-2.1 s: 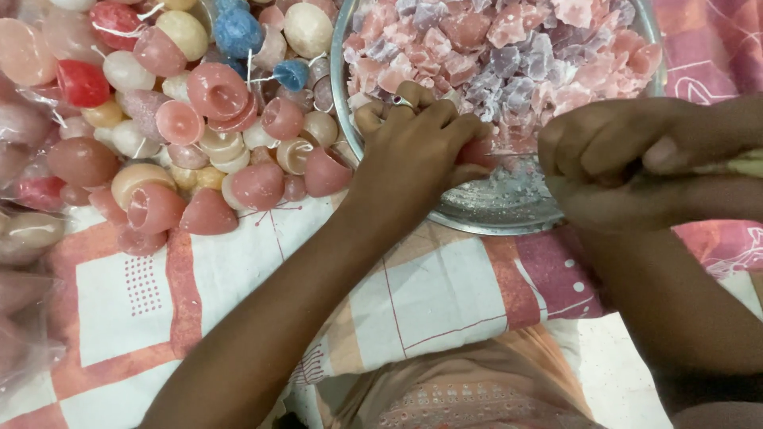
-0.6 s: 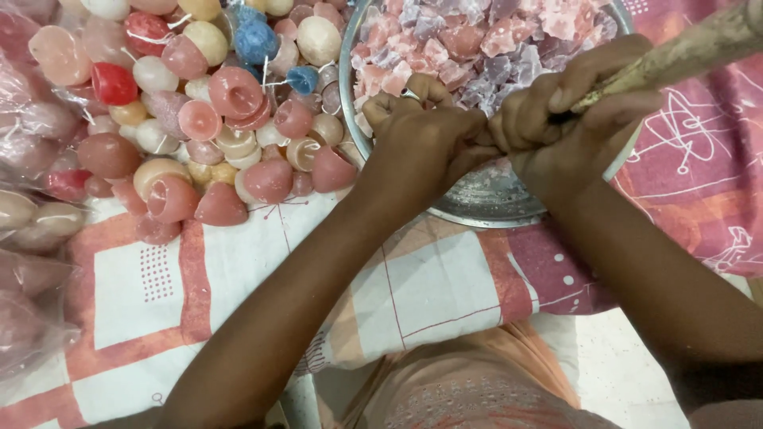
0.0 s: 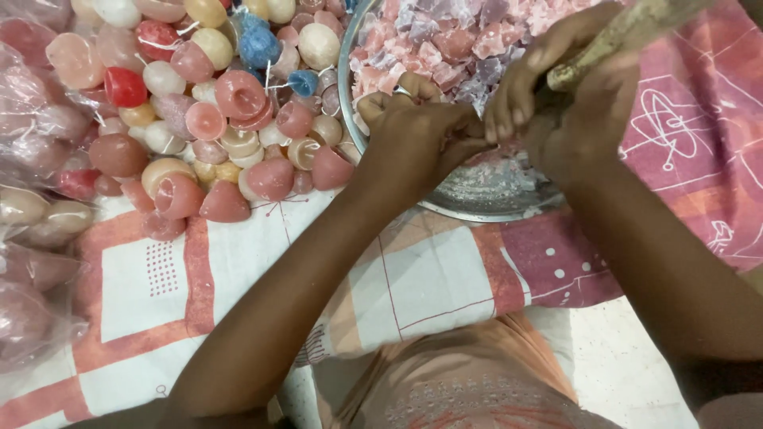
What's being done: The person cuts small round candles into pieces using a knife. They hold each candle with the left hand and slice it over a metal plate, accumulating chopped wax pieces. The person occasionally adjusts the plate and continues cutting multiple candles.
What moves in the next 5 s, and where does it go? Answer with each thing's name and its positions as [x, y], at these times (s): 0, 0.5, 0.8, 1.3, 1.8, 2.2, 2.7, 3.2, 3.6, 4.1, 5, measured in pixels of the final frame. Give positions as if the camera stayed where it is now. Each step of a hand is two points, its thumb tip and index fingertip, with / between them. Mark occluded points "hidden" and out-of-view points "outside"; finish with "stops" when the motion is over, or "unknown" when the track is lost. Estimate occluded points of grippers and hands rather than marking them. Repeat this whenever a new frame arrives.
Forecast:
knife with pale wrapped handle: [558, 86] [584, 72] [577, 76] [660, 126] [679, 159] [697, 154] [692, 92] [654, 144] [625, 170] [569, 122] [539, 111]
small pink round candle: [491, 145] [502, 135] [505, 145] [503, 151] [499, 147] [493, 112] hidden hidden hidden hidden hidden
pink wax candle chunk: hidden hidden hidden hidden hidden hidden [472, 128] [460, 176] [462, 172] [466, 186] [461, 191]
left hand: [490, 151]/[473, 136] [497, 150]/[484, 135] [495, 147]/[480, 125] [477, 179]/[490, 128] [485, 173]/[487, 144] [477, 126]/[463, 104] [461, 103]/[448, 59] [470, 202]/[485, 148] [470, 201]/[477, 149] [480, 184]/[479, 154] [491, 187]/[471, 159]
right hand: [645, 67]/[557, 62] [695, 40]/[583, 50] [637, 40]/[571, 45] outside/[708, 110] [744, 155]/[703, 165] [748, 151]/[702, 139] outside outside/[695, 171] outside/[696, 146] [547, 104]/[549, 132] [506, 122]/[517, 120]

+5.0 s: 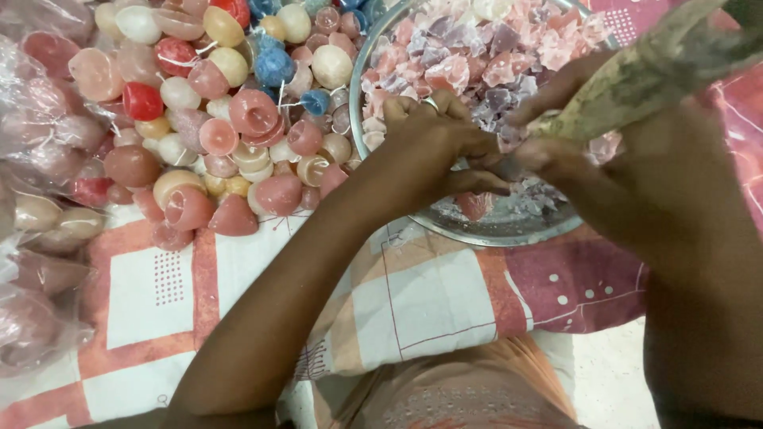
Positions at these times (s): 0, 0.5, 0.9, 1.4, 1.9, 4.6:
knife with pale wrapped handle: [554, 126] [598, 167] [609, 172] [664, 250] [744, 179] [723, 31]
pink wax candle chunk: [475, 200] [476, 199] [479, 185] [496, 177] [483, 177] hidden
left hand: [504, 197]/[485, 170] [498, 207]/[493, 186] [486, 213]/[501, 147] [480, 218]/[502, 144] [466, 208]/[478, 161] [563, 54]/[552, 22]
right hand: [522, 135]/[533, 134] [748, 162]/[620, 148] [755, 206]/[642, 192] outside/[699, 270] outside outside

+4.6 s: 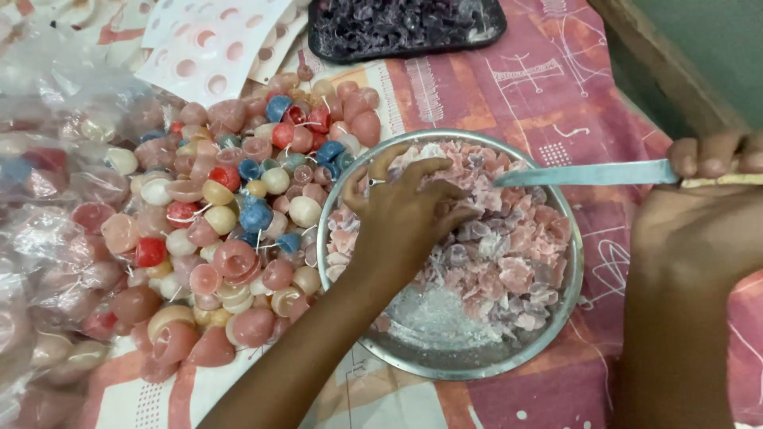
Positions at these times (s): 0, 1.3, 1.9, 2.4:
knife with pale wrapped handle: [668, 173] [541, 258] [555, 260] [557, 266]
left hand: [473, 221]/[458, 200] [405, 261]/[408, 245] stops
right hand: outside [594, 260]/[544, 258] [581, 253]/[554, 282] [654, 259]/[632, 303]

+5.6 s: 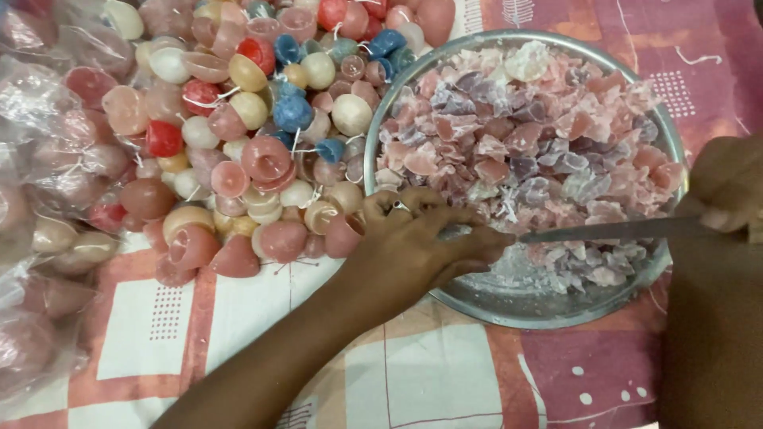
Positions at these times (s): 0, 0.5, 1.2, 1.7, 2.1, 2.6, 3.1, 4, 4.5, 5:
knife with pale wrapped handle: [691, 225] [669, 176] [653, 210] [630, 196] [542, 209] [545, 226] [550, 237] [663, 237] [627, 255] [579, 191]
dusky pink candle piece: [486, 247] [476, 243] [475, 251] [472, 256] [468, 260] [470, 260] [472, 260] [477, 260] [480, 259] [474, 258]
left hand: [483, 272]/[499, 240] [472, 263]/[469, 234] [468, 268]/[480, 238] [469, 271]/[479, 241] [468, 279]/[475, 249] [472, 283]/[478, 251] [497, 255]/[476, 248] [479, 278]/[480, 245] stops
right hand: outside/[757, 144] [745, 163]/[703, 144] [758, 201]/[690, 217] [754, 159]/[659, 186] [575, 195]/[528, 197] [607, 233]/[536, 215] [564, 233]/[536, 226] outside/[678, 234] outside/[635, 257] [655, 160]/[582, 181]

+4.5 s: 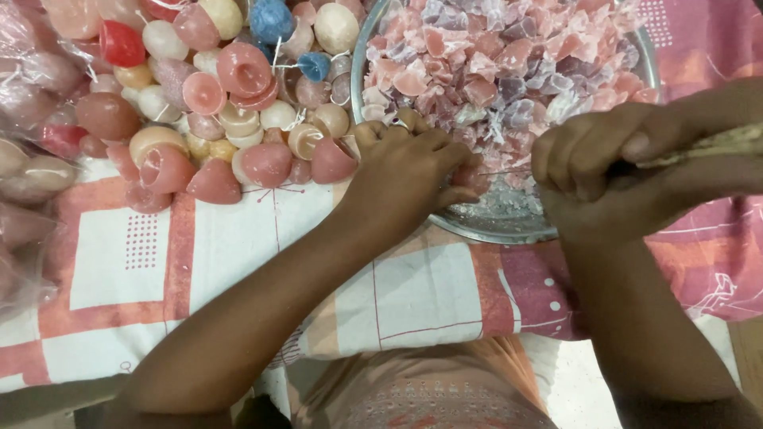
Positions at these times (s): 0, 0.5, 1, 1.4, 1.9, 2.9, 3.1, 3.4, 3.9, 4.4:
knife with pale wrapped handle: [620, 164] [597, 86] [570, 92] [571, 126] [599, 108] [621, 270] [574, 309] [558, 283] [646, 226] [624, 265]
left hand: [469, 199]/[469, 163] [471, 198]/[469, 166] [490, 177]/[478, 164] [482, 176]/[474, 171] [486, 175]/[484, 165] [466, 192]/[467, 156] [464, 195]/[468, 163] [470, 194]/[470, 158] [473, 195]/[474, 150] [464, 191]/[466, 155]
right hand: outside/[630, 164] [694, 37]/[598, 77] [647, 66]/[562, 87] [654, 128]/[563, 120] [718, 105]/[613, 90] [708, 361]/[633, 275] [541, 339]/[575, 322] [546, 328]/[532, 274] outside/[700, 247] [624, 291]/[625, 273]

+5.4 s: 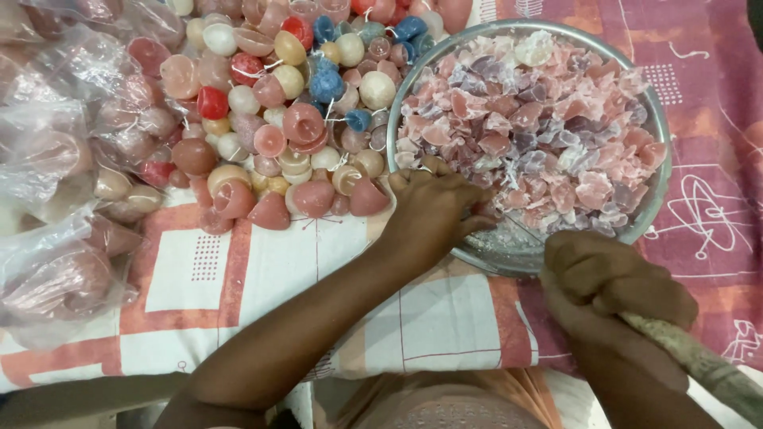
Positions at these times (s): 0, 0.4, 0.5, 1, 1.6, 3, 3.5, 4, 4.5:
knife with pale wrapped handle: [602, 296] [639, 214] [647, 205] [557, 319] [540, 314] [630, 199] [523, 167] [525, 148] [586, 160]
left hand: [493, 228]/[487, 200] [489, 221]/[483, 196] [491, 221]/[488, 193] [491, 229]/[493, 192] [494, 222]/[486, 192] [482, 226]/[500, 197] [495, 212]/[487, 195] [499, 206]/[489, 191] [487, 232]/[502, 193]
right hand: [564, 311]/[595, 313] outside/[669, 233] outside/[683, 227] [522, 356]/[531, 335] [511, 389]/[520, 329] [751, 212]/[633, 207] [576, 164]/[514, 164] [586, 141]/[518, 148] [700, 133]/[579, 168]

